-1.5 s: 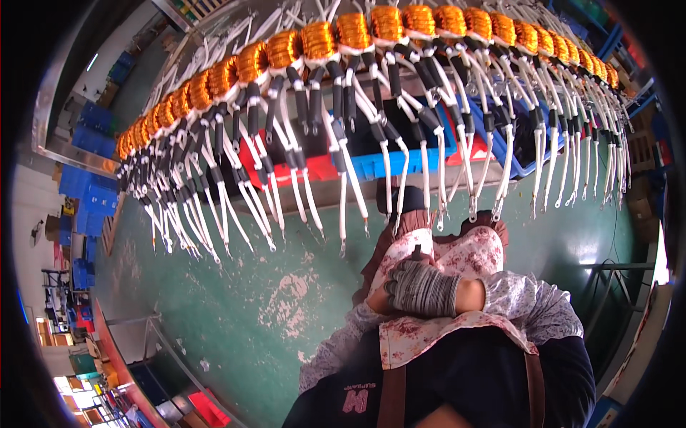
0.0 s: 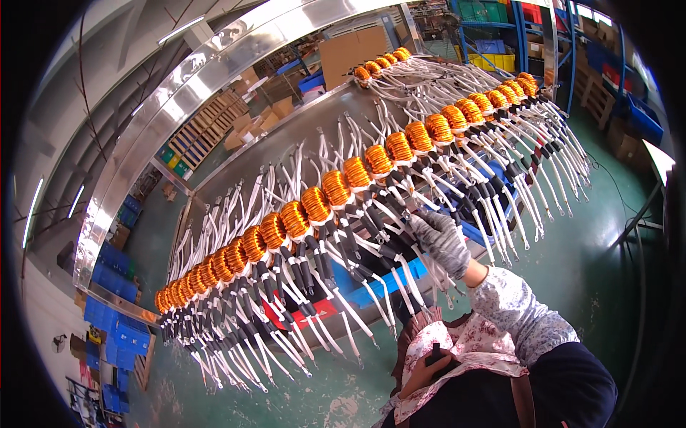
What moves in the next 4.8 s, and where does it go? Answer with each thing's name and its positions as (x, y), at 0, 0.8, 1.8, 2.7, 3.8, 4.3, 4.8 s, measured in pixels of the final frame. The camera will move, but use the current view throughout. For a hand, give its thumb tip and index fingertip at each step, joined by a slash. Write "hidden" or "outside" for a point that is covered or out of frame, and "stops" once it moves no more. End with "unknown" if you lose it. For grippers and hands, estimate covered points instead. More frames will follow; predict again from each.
left hand: (448, 358)/(451, 355) (449, 365)/(452, 360) (436, 349)/(438, 345) unknown
right hand: (414, 217)/(406, 219) (405, 213)/(400, 216) (420, 257)/(413, 266) (438, 217)/(423, 229) (422, 214)/(416, 225) (418, 195)/(416, 206) (416, 200)/(414, 211)

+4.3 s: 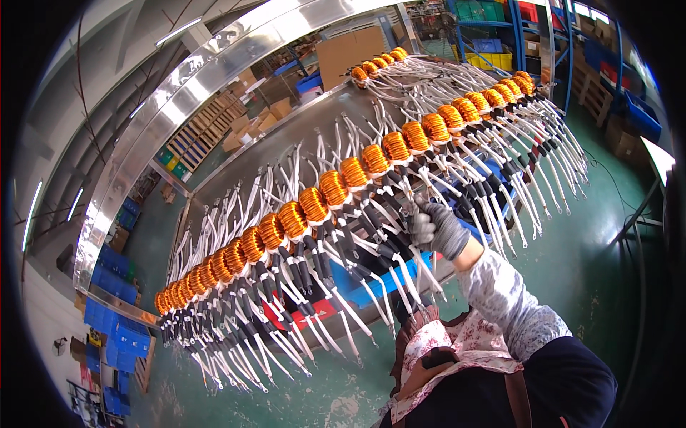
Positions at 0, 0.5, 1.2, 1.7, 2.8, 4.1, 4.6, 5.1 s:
right hand: (416, 195)/(414, 205) (414, 200)/(411, 210) (421, 195)/(414, 213) (418, 195)/(418, 208) (403, 200)/(411, 193) (429, 192)/(424, 206) (419, 211)/(407, 215) (410, 222)/(404, 213)

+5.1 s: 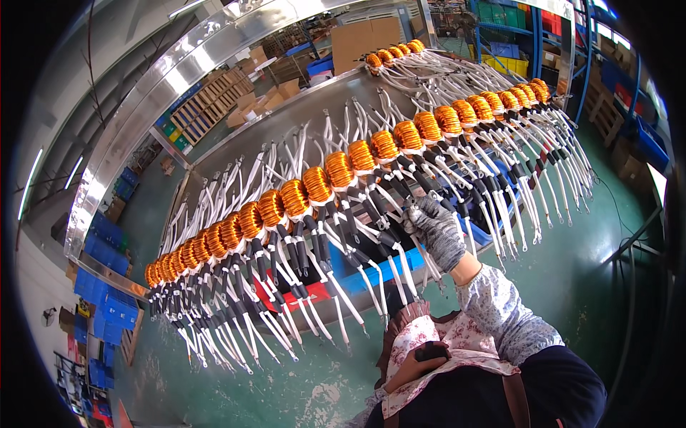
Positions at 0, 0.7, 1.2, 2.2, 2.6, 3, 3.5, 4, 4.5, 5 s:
bunch of black sleeves: (431, 351) (400, 326) (398, 329) (427, 350) (428, 349) (425, 348) (422, 327) (421, 330) (422, 343) (422, 345)
black sleeve tube: hidden hidden (404, 311) (432, 207) (427, 177) (424, 185) (424, 183) hidden hidden hidden
black sleeve tube: hidden hidden hidden hidden hidden hidden hidden (431, 281) (454, 195) (452, 186)
left hand: (443, 360)/(446, 349) (415, 326)/(402, 297) (413, 330)/(408, 315) (441, 355)/(440, 346) (440, 353)/(440, 345) (439, 348)/(439, 341) (440, 328)/(441, 319) (438, 325)/(438, 321) (439, 339)/(439, 333) (437, 343)/(437, 336)
right hand: (414, 211)/(409, 202) (424, 318)/(421, 302) (417, 319)/(409, 307) (435, 196)/(430, 210) (436, 184)/(432, 184) (439, 186)/(434, 198) (447, 205)/(434, 219) (454, 260)/(438, 268) (464, 182)/(454, 198) (459, 182)/(447, 189)

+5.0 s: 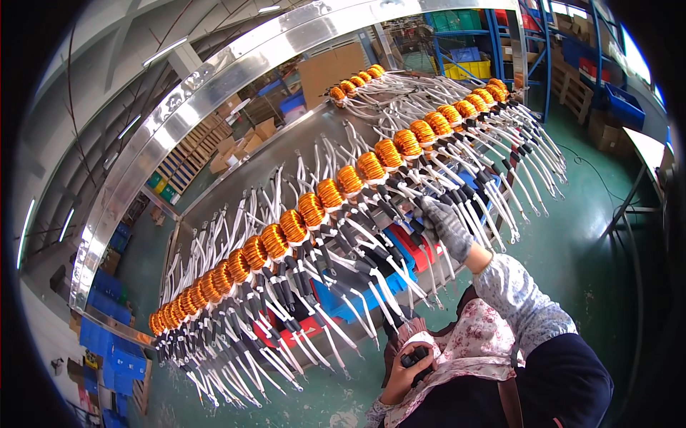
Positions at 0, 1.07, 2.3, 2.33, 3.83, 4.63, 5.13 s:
bunch of black sleeves: (417, 360) (423, 360) (420, 366) (420, 366) (417, 342) (425, 357) (429, 366)
black sleeve tube: (419, 205) (416, 186) (404, 192) (404, 193) hidden hidden hidden
black sleeve tube: hidden hidden hidden hidden (430, 292) (421, 221) (419, 204)
left hand: (431, 355)/(431, 349) (439, 359)/(441, 351) (433, 363)/(434, 353) (433, 363)/(434, 353) (439, 339)/(421, 309) (441, 359)/(434, 336) (444, 371)/(440, 352)
right hand: (425, 201)/(415, 209) (415, 182)/(416, 196) (416, 190)/(413, 204) (417, 193)/(414, 209) (444, 286)/(431, 283) (426, 213)/(418, 222) (426, 199)/(424, 207)

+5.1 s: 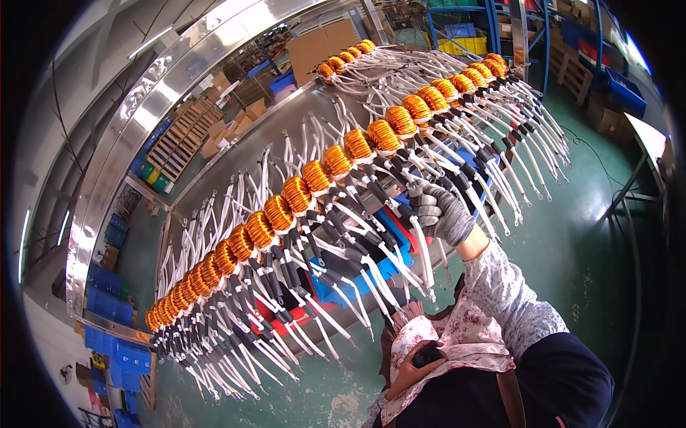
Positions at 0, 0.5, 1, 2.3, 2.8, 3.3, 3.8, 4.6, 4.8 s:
bunch of black sleeves: (427, 355) (422, 351) (392, 326) (397, 347) (400, 347) (403, 348) (357, 328) (345, 319) (385, 329)
black sleeve tube: hidden hidden (411, 284) (426, 164) (426, 167) (412, 187) hidden hidden hidden
left hand: (442, 361)/(437, 341) (435, 354)/(433, 337) (412, 326)/(396, 301) (411, 345)/(407, 333) (414, 346)/(411, 334) (417, 344)/(415, 338) (366, 319)/(365, 304) (356, 312)/(353, 306) (388, 322)/(391, 319)
right hand: (420, 181)/(418, 190) (417, 178)/(408, 191) (418, 279)/(416, 283) (427, 179)/(433, 154) (434, 178)/(436, 159) (427, 183)/(413, 189) (416, 314)/(411, 308) (403, 356)/(390, 348) (413, 343)/(403, 333)

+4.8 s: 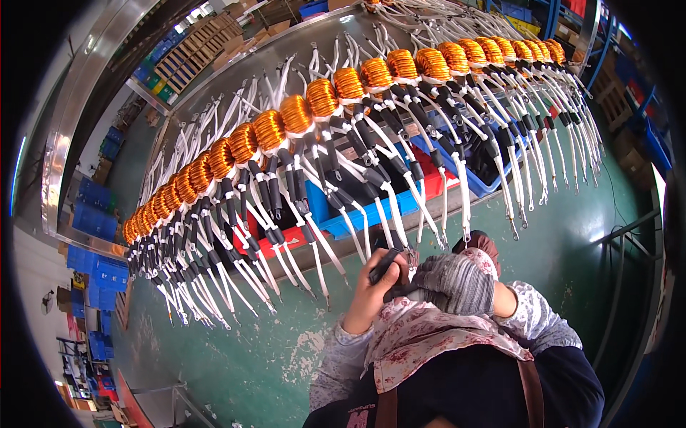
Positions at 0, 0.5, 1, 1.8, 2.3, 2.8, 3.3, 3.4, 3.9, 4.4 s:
bunch of black sleeves: (390, 272) (397, 284) (408, 291) (404, 293) (424, 299) (413, 302) (413, 304) (416, 303) (420, 301) (414, 302)
black sleeve tube: (403, 290) (416, 277) (413, 251) (482, 130) (490, 126) (524, 137) (500, 140) (494, 141) (469, 145) (465, 128)
left hand: (397, 265)/(398, 262) (400, 279)/(411, 270) (420, 281)/(427, 277) (416, 285)/(420, 280) (435, 290)/(439, 287) (423, 294)/(429, 291) stops
right hand: (417, 295)/(408, 281) (414, 282)/(416, 256) (441, 249)/(421, 245) (492, 119)/(482, 130) (495, 113)/(491, 121) (533, 130)/(517, 136) (456, 169)/(461, 161) (460, 168)/(460, 167) (485, 142)/(469, 143) (477, 125)/(466, 128)

